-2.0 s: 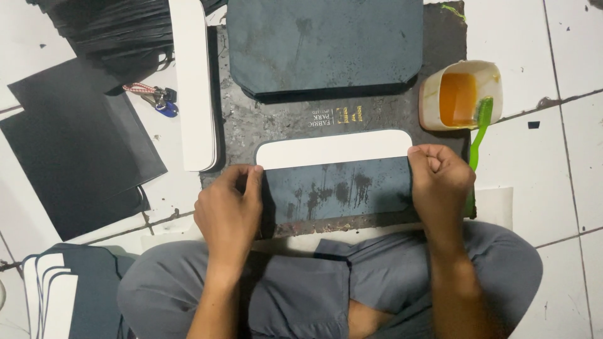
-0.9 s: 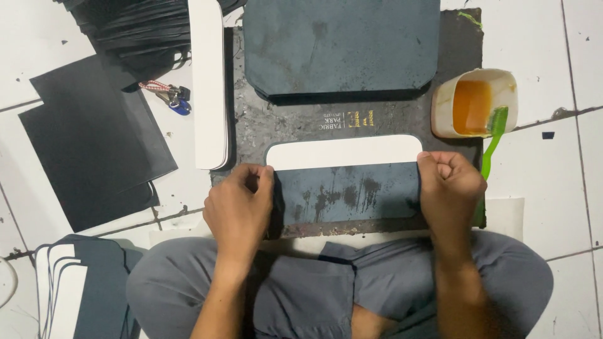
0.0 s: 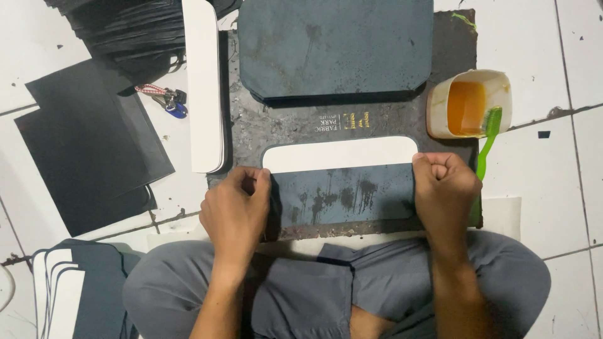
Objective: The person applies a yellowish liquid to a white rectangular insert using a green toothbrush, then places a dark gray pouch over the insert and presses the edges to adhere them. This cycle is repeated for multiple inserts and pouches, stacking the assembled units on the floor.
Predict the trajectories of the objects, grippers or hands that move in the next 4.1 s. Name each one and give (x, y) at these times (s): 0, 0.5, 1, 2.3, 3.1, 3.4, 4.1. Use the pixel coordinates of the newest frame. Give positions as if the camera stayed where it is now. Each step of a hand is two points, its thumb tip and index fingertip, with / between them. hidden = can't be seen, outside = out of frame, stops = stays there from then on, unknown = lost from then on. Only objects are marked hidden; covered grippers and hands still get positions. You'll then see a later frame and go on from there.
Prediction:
left hand: (262, 175)/(262, 185) (263, 175)/(261, 186) (264, 176)/(260, 186) (264, 174)/(261, 187) (264, 178)/(257, 192) (290, 176)/(285, 147) (326, 187)/(291, 137)
right hand: (423, 160)/(423, 163) (421, 159)/(422, 163) (421, 159)/(425, 164) (419, 158)/(421, 167) (429, 156)/(430, 159) (385, 165)/(387, 145) (364, 172)/(370, 130)

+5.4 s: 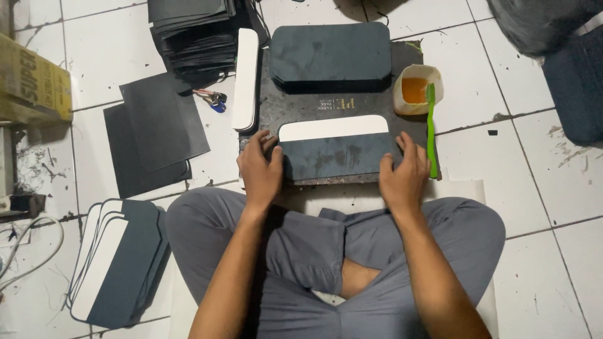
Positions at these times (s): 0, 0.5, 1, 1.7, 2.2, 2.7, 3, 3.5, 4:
dark gray pouch panel: (335, 153) (331, 153) (331, 155) (331, 152) (227, 169) (113, 261) stops
white insert strip: (334, 127) (330, 126) (330, 128) (328, 124) (202, 140) (89, 258) stops
left hand: (280, 150)/(270, 133) (276, 139)/(261, 123) (273, 139)/(271, 131) (273, 142)/(266, 124) (124, 228)/(114, 211) (76, 307)/(55, 309) (156, 217)/(150, 205) (326, 136)/(326, 123) (329, 133)/(334, 125)
right hand: (389, 157)/(400, 135) (381, 151)/(393, 131) (389, 142)/(404, 125) (394, 137)/(398, 122) (403, 136)/(400, 123) (403, 132)/(400, 136) (365, 146)/(362, 136) (366, 156)/(362, 149) (335, 94)/(335, 81)

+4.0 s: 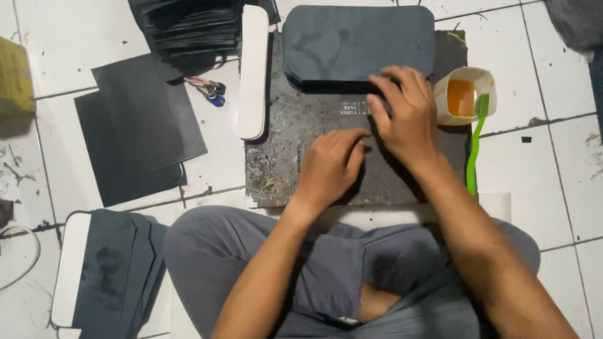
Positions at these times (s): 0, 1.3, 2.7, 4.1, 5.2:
white insert strip: (253, 72) (254, 60) (361, 145) (372, 144) (371, 144)
green toothbrush: (475, 143) (475, 143) (475, 143) (501, 121) (509, 151)
left hand: (361, 143)/(368, 134) (261, 110)/(240, 86) (344, 143)/(344, 139) (347, 157)/(342, 136) (345, 158)/(342, 135)
right hand: (369, 94)/(372, 77) (367, 142)/(360, 132) (412, 142)/(397, 135) (516, 136)/(514, 121) (529, 166)/(527, 153)

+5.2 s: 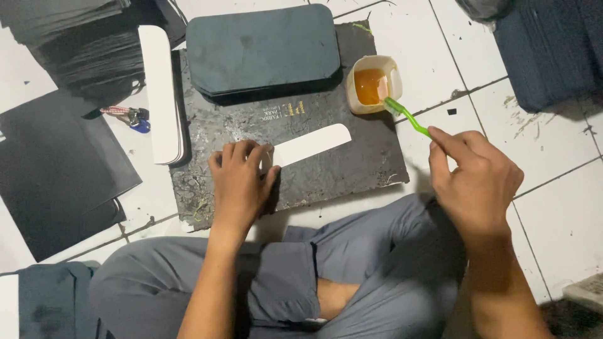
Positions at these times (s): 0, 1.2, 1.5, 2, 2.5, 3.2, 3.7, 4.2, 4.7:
green toothbrush: (424, 131) (416, 128) (347, 163) (361, 153) (362, 152) (341, 156) (365, 155) (359, 165) (332, 175)
left hand: (275, 168)/(267, 146) (275, 169)/(266, 147) (276, 171)/(270, 150) (276, 170)/(270, 149) (271, 171)/(269, 151) (270, 173)/(270, 153) (271, 172)/(269, 153) (270, 173)/(268, 153) (248, 169)/(252, 154)
right hand: (442, 142)/(437, 131) (426, 165)/(428, 138) (362, 179)/(354, 165) (374, 174)/(368, 161) (375, 171)/(368, 159) (354, 173)/(348, 160) (376, 174)/(371, 163) (368, 183)/(366, 174) (346, 190)/(344, 181)

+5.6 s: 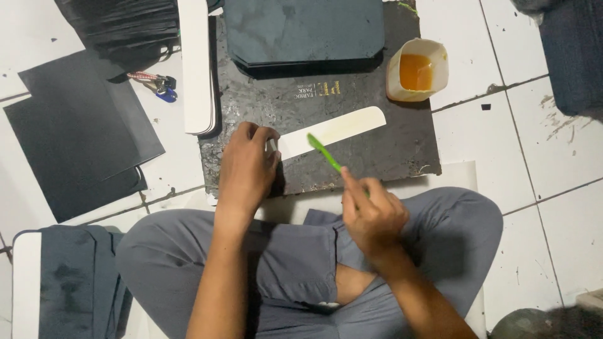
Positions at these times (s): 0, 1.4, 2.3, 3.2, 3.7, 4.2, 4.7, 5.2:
green toothbrush: (335, 165) (468, 91) (462, 138) (385, 160) (370, 158) (304, 175) (314, 168) (300, 173)
left hand: (275, 157)/(274, 141) (281, 134)/(283, 121) (281, 136)/(283, 124) (271, 131)/(279, 118) (267, 153)/(273, 131) (255, 140)/(263, 121) (245, 140)/(260, 117) (236, 132)/(253, 109)
right hand: (352, 182)/(345, 169) (495, 97)/(491, 90) (481, 156)/(476, 143) (400, 182)/(395, 167) (381, 178)/(379, 164) (315, 198)/(313, 181) (326, 194)/(318, 177) (315, 195)/(306, 182)

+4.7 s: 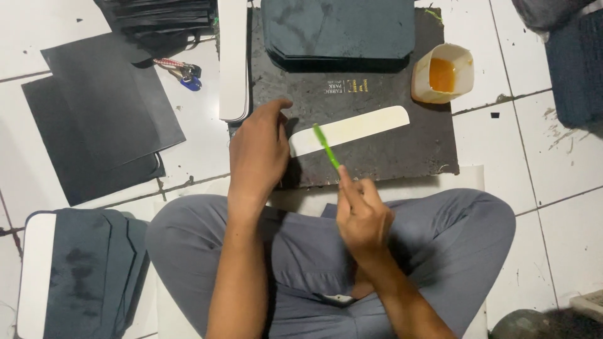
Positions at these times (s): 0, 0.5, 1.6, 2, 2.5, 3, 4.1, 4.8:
green toothbrush: (334, 159) (320, 164) (347, 160) (342, 164) (324, 176) (331, 159) (410, 141) (449, 123)
left hand: (274, 127)/(290, 105) (267, 118)/(287, 96) (255, 99)/(265, 83) (268, 103)/(276, 92) (261, 97)/(260, 79) (263, 99)/(265, 85) (274, 106)/(280, 95) (277, 108)/(282, 98)
right hand: (345, 185)/(339, 168) (333, 186)/(327, 172) (367, 180)/(360, 165) (358, 183)/(350, 170) (342, 195)/(334, 182) (348, 178)/(341, 166) (419, 162)/(414, 148) (445, 139)/(454, 127)

